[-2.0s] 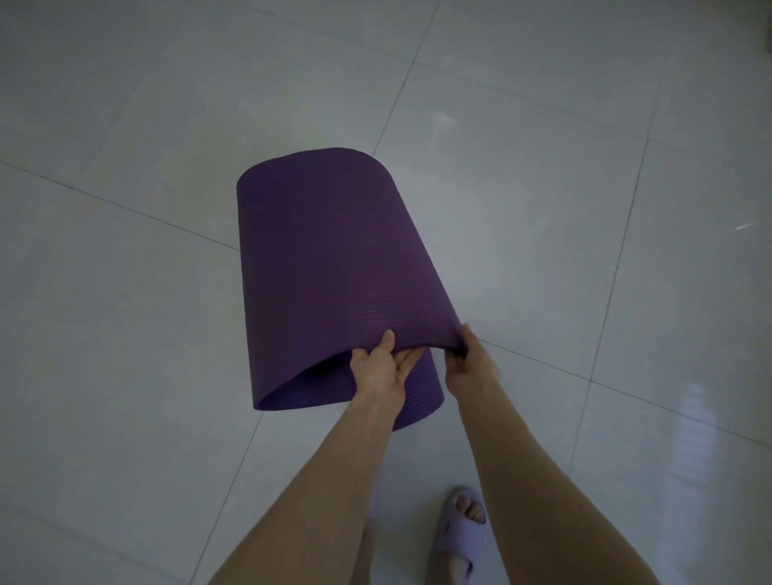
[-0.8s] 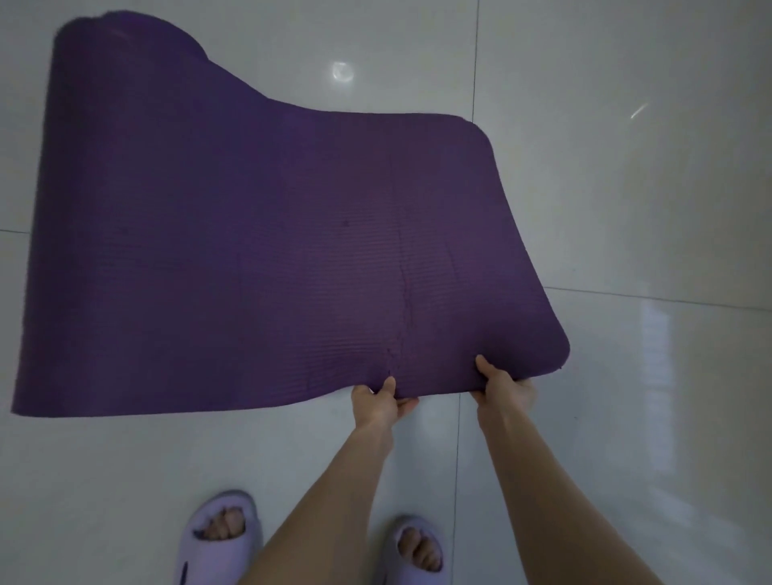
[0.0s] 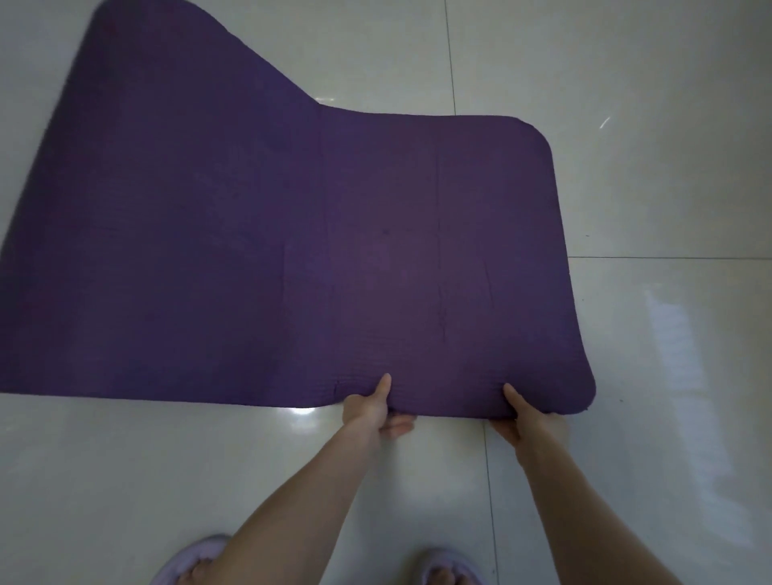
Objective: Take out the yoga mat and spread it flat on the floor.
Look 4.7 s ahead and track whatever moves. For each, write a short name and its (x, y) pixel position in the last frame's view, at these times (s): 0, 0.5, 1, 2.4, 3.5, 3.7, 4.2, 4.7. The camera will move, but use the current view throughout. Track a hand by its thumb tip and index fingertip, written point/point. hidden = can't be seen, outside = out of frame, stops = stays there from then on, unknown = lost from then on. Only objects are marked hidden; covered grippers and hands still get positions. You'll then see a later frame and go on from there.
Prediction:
purple yoga mat: (277, 247) (282, 252) (282, 252) (221, 226) outside outside outside outside
left hand: (393, 374)/(394, 398) (346, 324)/(349, 350) (144, 213)/(150, 245) outside outside unknown
right hand: (499, 386)/(511, 395) (429, 312)/(440, 319) (204, 166)/(238, 178) (77, 62)/outside outside outside outside outside

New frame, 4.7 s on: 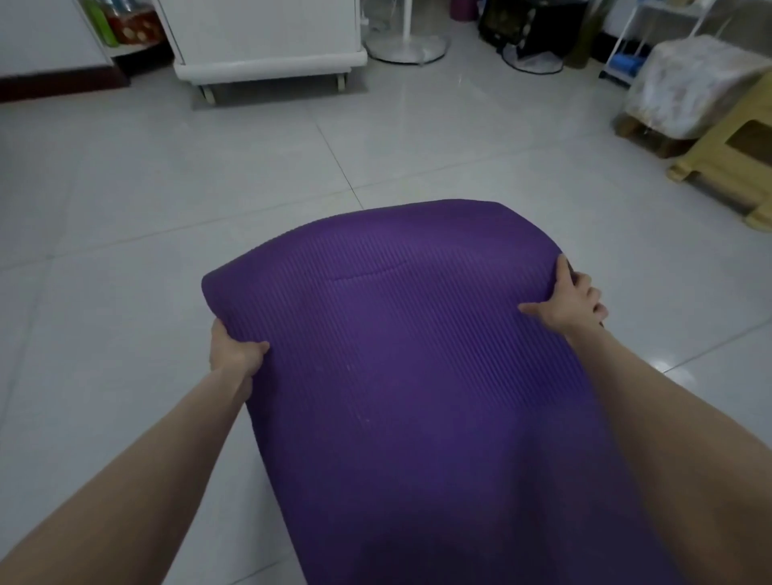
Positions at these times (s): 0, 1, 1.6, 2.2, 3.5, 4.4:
purple yoga mat: (422, 398) (413, 375) (393, 359) (388, 337) (385, 330) (378, 314)
left hand: (265, 343)/(232, 314) (315, 348)/(254, 332) (367, 337)/(331, 312) (347, 257)/(318, 236) (348, 228)/(321, 216) (359, 228)/(330, 225)
right hand: (515, 302)/(564, 254) (473, 313)/(520, 279) (384, 313)/(436, 279) (373, 302)/(436, 278) (371, 298)/(435, 276) (352, 282)/(406, 248)

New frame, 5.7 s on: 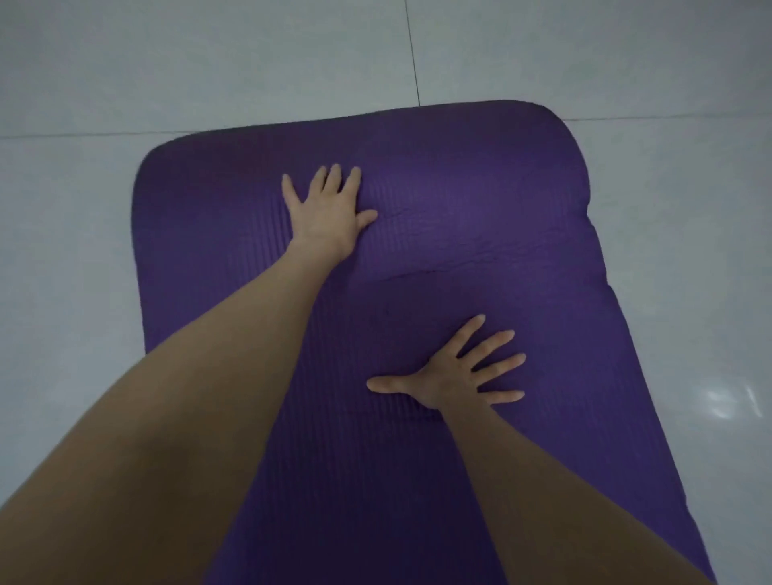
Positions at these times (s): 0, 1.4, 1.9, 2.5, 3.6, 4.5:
purple yoga mat: (386, 356) outside stops
left hand: (376, 207)/(355, 162) (410, 236)/(386, 178) (413, 254)/(389, 197) (388, 478)/(380, 381) (371, 567)/(379, 471) outside/(372, 529)
right hand: (355, 382)/(477, 316) (369, 347)/(495, 290) (376, 350)/(493, 294) (354, 545)/(490, 499) outside/(480, 579) outside

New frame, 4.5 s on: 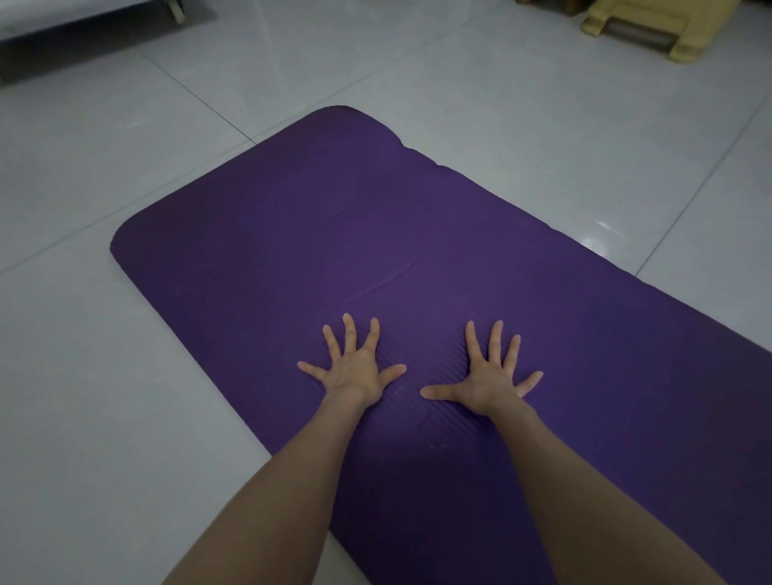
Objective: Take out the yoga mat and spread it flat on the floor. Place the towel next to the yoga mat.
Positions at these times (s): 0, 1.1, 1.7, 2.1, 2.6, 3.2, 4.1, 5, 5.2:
left hand: (407, 363)/(374, 315) (562, 488)/(530, 401) outside/(669, 546) outside/(675, 548) outside/(680, 544) outside/(724, 567) unknown
right hand: (415, 394)/(468, 321) (607, 559)/(657, 466) outside outside outside outside unknown

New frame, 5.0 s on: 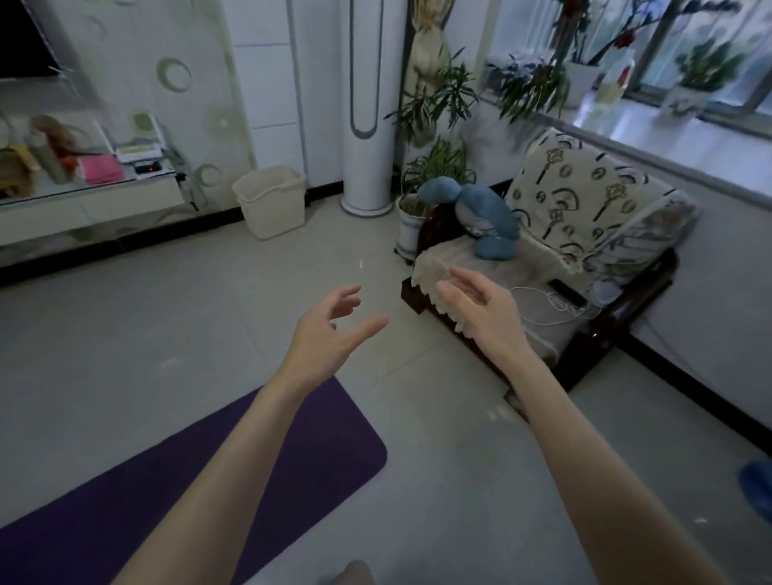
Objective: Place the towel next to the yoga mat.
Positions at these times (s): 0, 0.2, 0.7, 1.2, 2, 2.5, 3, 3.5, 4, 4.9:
folded pink towel with white trim: (101, 169) (101, 169) (101, 169) (101, 169) (101, 169) (101, 169) (101, 169) (101, 169) (97, 169) (129, 151)
left hand: (385, 315)/(365, 281) (423, 268)/(403, 240) (410, 172)/(394, 161) (352, 114)/(330, 114) (189, 96)/(171, 92) (116, 80)/(99, 80) (73, 91)/(59, 89) (71, 136)/(65, 145) (82, 153)/(87, 178) (118, 144)/(121, 144)
right hand: (439, 283)/(446, 266) (469, 245)/(474, 231) (440, 153)/(443, 146) (363, 106)/(362, 104) (197, 83)/(194, 82) (124, 78)/(123, 76) (87, 89)/(86, 88) (78, 128)/(86, 132) (92, 157)/(112, 162) (136, 139)/(145, 149)

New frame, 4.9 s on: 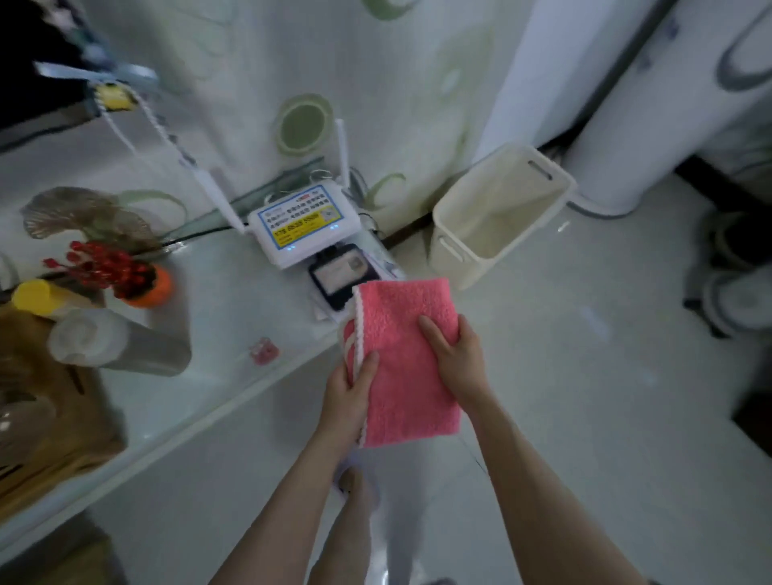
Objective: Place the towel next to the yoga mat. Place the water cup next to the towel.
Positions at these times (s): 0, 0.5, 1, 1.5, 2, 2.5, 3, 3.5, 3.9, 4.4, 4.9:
folded pink towel with white trim: (404, 361) outside outside outside outside (618, 584) (618, 584) (618, 584) (618, 584) hidden hidden
left hand: (379, 352)/(382, 346) outside/(680, 571) outside outside (608, 577)/(603, 569) (607, 575)/(589, 550) outside outside/(582, 568) (355, 566)/(340, 532) (157, 466)/(151, 445) (61, 365)/(70, 361)
right hand: (418, 317)/(429, 327) outside outside outside (630, 579)/(628, 584) (633, 584)/outside outside outside/(679, 582) (426, 534)/(439, 500) (229, 411)/(252, 385) (107, 333)/(142, 318)

